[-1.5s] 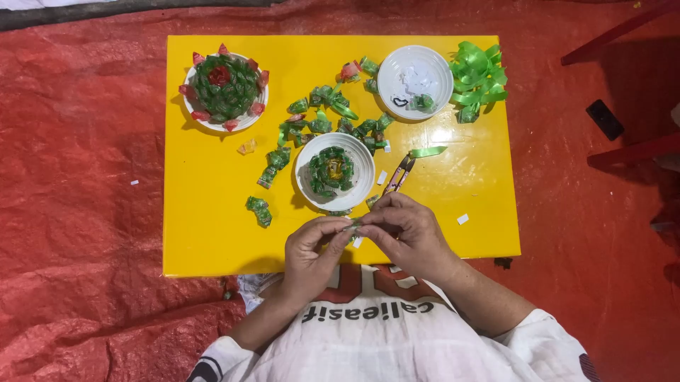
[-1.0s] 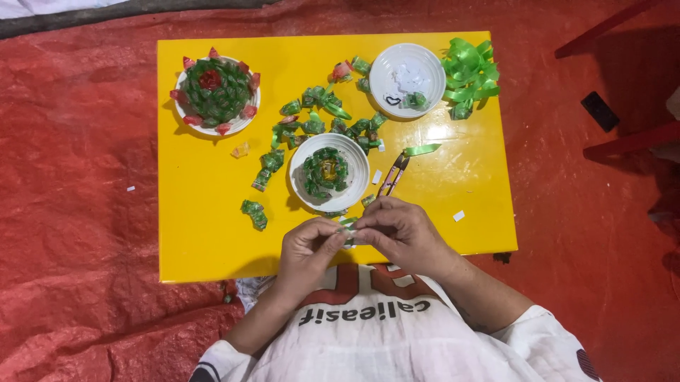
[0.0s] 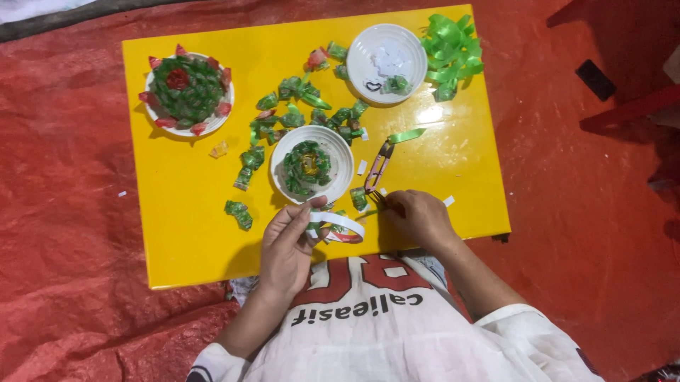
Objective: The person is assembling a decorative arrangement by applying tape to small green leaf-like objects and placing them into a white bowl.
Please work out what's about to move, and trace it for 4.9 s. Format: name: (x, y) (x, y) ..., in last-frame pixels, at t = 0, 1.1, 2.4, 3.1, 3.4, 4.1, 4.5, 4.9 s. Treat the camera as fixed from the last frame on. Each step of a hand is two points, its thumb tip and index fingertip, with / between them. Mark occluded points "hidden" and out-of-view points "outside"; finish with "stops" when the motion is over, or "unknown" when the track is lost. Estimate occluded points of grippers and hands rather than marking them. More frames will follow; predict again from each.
roll of white double-sided tape: (338, 226) (348, 216) (353, 208) (342, 204) (350, 219) (399, 185) (384, 193) (384, 193)
red thread snips: (381, 199) (378, 215) (339, 228) (387, 217) (384, 208) (445, 163) (425, 183) (425, 191)
green wrapped candy leaf: (313, 226) (334, 229) (332, 229) (332, 231) (348, 246) (319, 228) (311, 211) (325, 230)
left hand: (304, 210)/(308, 217) (330, 223)/(332, 224) (322, 216)/(330, 219) (324, 220)/(329, 224) (346, 228)/(345, 235) (306, 216)/(314, 216) (308, 222)/(306, 196) (328, 241)/(320, 227)
right hand: (390, 212)/(388, 204) (370, 218)/(365, 205) (352, 225)/(346, 252) (387, 224)/(387, 211) (367, 226)/(372, 184) (431, 176)/(432, 148) (423, 182)/(429, 163) (337, 231)/(333, 221)

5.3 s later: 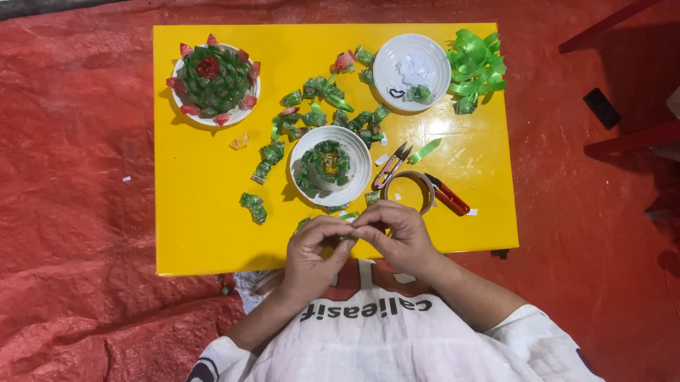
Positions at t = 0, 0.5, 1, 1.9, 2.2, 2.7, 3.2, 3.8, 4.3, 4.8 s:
left hand: (352, 242)/(352, 230) (346, 235)/(343, 216) (355, 240)/(354, 221) (346, 240)/(350, 237) (349, 245)/(350, 237) (348, 240)/(353, 231) (340, 231)/(349, 223) (344, 231)/(343, 222) (352, 237)/(350, 228) (348, 235)/(349, 226)
right hand: (357, 227)/(354, 227) (361, 235)/(357, 211) (363, 228)/(359, 228) (362, 239)/(357, 234) (363, 239)/(355, 232) (364, 237)/(354, 235) (361, 237)/(351, 232) (372, 224)/(365, 221) (362, 233)/(357, 233) (364, 230)/(361, 236)

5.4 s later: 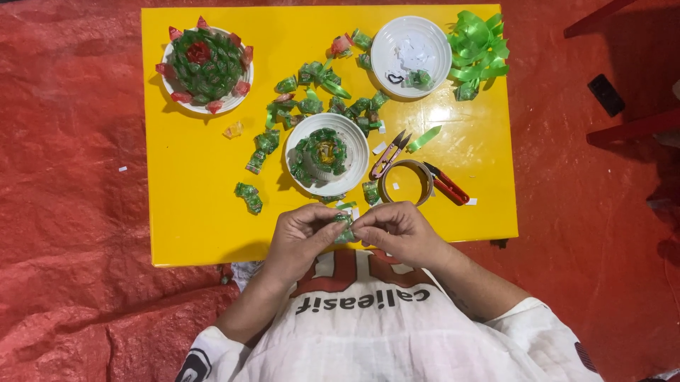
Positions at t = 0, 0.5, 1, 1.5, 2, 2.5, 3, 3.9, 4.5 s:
green wrapped candy leaf: (344, 223) (345, 225) (345, 226) (341, 239) (311, 247) (351, 222) (349, 219) (394, 175) (378, 176)
left hand: (343, 228)/(344, 217) (344, 229)/(346, 220) (344, 231)/(346, 220) (340, 240)/(344, 236) (303, 244)/(310, 243) (346, 234)/(344, 213) (345, 233)/(341, 197) (315, 192)/(277, 147) (323, 193)/(296, 164)
right hand: (362, 235)/(353, 234) (363, 236)/(354, 236) (363, 237)/(354, 239) (360, 231)/(354, 235) (373, 222)/(371, 220) (357, 233)/(353, 215) (358, 222)/(353, 209) (395, 180)/(395, 168) (378, 183)/(380, 171)

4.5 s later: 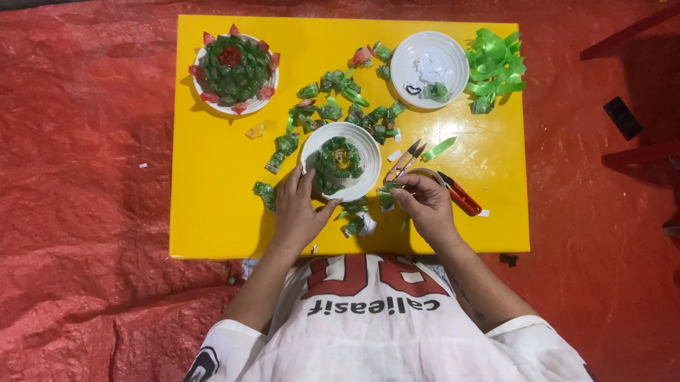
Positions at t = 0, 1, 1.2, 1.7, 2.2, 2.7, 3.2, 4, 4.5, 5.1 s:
green wrapped candy leaf: (392, 187) (385, 186) (382, 188) (374, 182) (345, 191) (340, 191) (342, 189) (337, 193) (339, 196) (342, 192)
white bowl with partial green arrangement: (341, 161) (341, 175) (342, 167) stops
left hand: (337, 201)/(313, 171) (360, 225)/(352, 213) (364, 221)/(354, 208) (374, 229)/(369, 208) (327, 197)/(318, 165) (336, 196)/(330, 143) (335, 193)/(324, 145) (334, 199)/(330, 191) (334, 196)/(323, 166) (328, 193)/(328, 154)
right hand: (392, 193)/(395, 182) (386, 193)/(388, 183) (384, 192)/(387, 182) (381, 187)/(383, 178) (352, 193)/(355, 185) (346, 191)/(346, 188) (346, 192)/(347, 185) (341, 196)/(343, 193) (345, 197)/(344, 194) (349, 192)/(349, 191)

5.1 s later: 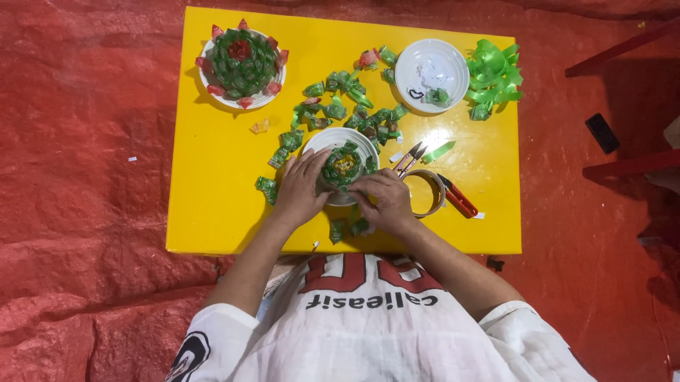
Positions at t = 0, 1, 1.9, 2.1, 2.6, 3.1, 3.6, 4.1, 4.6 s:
green wrapped candy leaf: (344, 189) (349, 185) (349, 182) (349, 182) (351, 183) (358, 187) (359, 178) (357, 181) (365, 187)
left hand: (327, 192)/(329, 152) (334, 189)/(335, 145) (348, 188)/(342, 143) (347, 187)/(341, 146) (353, 186)/(343, 146) (352, 185)/(340, 142) (352, 189)/(341, 147) (346, 187)/(342, 146) (344, 193)/(328, 143)
right hand: (351, 189)/(351, 188) (356, 181)/(356, 179) (352, 176)/(353, 175) (353, 174)/(356, 172) (359, 177)/(361, 174) (365, 186)/(367, 181) (359, 178)/(361, 170) (361, 176)/(364, 170) (372, 182)/(373, 178)

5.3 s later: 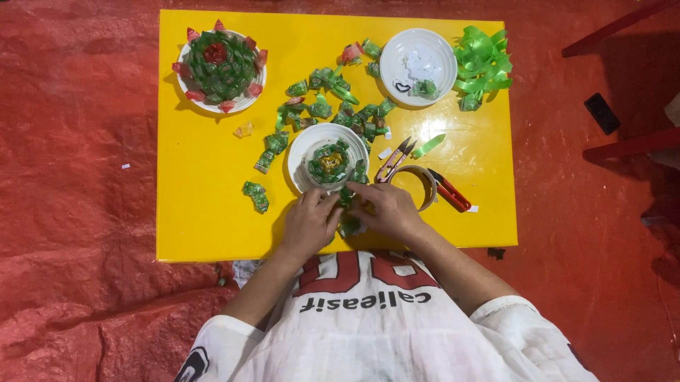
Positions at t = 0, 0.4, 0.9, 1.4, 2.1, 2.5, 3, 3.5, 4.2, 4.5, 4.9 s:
green wrapped candy leaf: (346, 194) (347, 195) (352, 194) (347, 195) (345, 205) (372, 184) (368, 187) (355, 196) (348, 213) (348, 193) (341, 182)
left hand: (340, 209)/(337, 197) (342, 205)/(340, 195) (323, 203)/(326, 199) (320, 207)/(319, 192) (345, 219)/(343, 195) (347, 212)/(344, 199) (322, 211)/(328, 201) (328, 215)/(330, 196) (335, 212)/(345, 209) (333, 206)/(329, 186) (330, 188)/(313, 137)
right hand: (356, 206)/(348, 187) (359, 203)/(352, 185) (361, 200)/(357, 187) (361, 202)/(358, 191) (350, 208)/(350, 195) (376, 186)/(379, 179) (373, 188)/(373, 178) (361, 205)/(362, 194) (356, 218)/(351, 213) (357, 199)/(356, 194) (348, 174)/(346, 172)

